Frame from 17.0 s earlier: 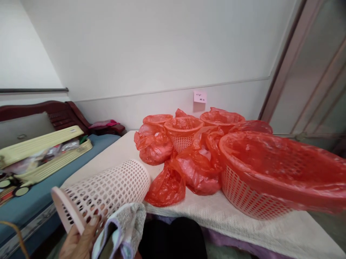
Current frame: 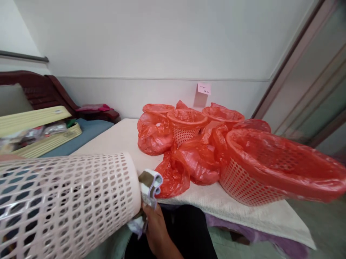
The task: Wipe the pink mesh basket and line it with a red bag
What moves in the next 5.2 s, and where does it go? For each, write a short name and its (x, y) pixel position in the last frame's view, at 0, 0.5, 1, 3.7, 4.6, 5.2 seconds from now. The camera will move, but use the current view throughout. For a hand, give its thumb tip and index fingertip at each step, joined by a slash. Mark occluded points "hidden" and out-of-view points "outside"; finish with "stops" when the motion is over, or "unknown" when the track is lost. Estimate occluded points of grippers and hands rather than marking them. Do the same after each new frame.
pale pink mesh basket: hidden hidden (114, 165) (127, 152) stops
brown and white striped cloth: (147, 196) (166, 193) (174, 197) (196, 210) (188, 190) (185, 182)
right hand: (144, 200)/(140, 193) (176, 187)/(173, 186) (181, 193)/(182, 190) (200, 203)/(199, 204) (193, 180)/(195, 180) (192, 174)/(193, 172)

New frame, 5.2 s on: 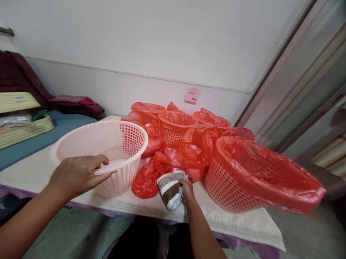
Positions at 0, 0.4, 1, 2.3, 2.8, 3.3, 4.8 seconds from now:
brown and white striped cloth: (172, 189) (182, 200) hidden (181, 201) (199, 193) (180, 196) (192, 194)
right hand: (179, 181)/(180, 178) (190, 193)/(191, 190) unknown

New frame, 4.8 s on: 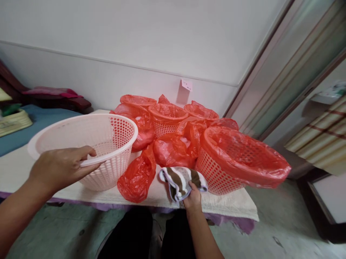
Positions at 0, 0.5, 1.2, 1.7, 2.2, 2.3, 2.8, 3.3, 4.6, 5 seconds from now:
brown and white striped cloth: (182, 182) (174, 183) (173, 188) (174, 186) (174, 182) (173, 182) (174, 182) (174, 181) (183, 175) (171, 180)
right hand: (184, 180)/(183, 176) (179, 181)/(171, 185) (185, 188)/(176, 188) (169, 181)/(167, 177) (165, 179)/(165, 173) (165, 178)/(165, 172) (158, 192)/(164, 179) (177, 176)/(174, 173) (188, 174)/(186, 172) (175, 175)/(172, 172)

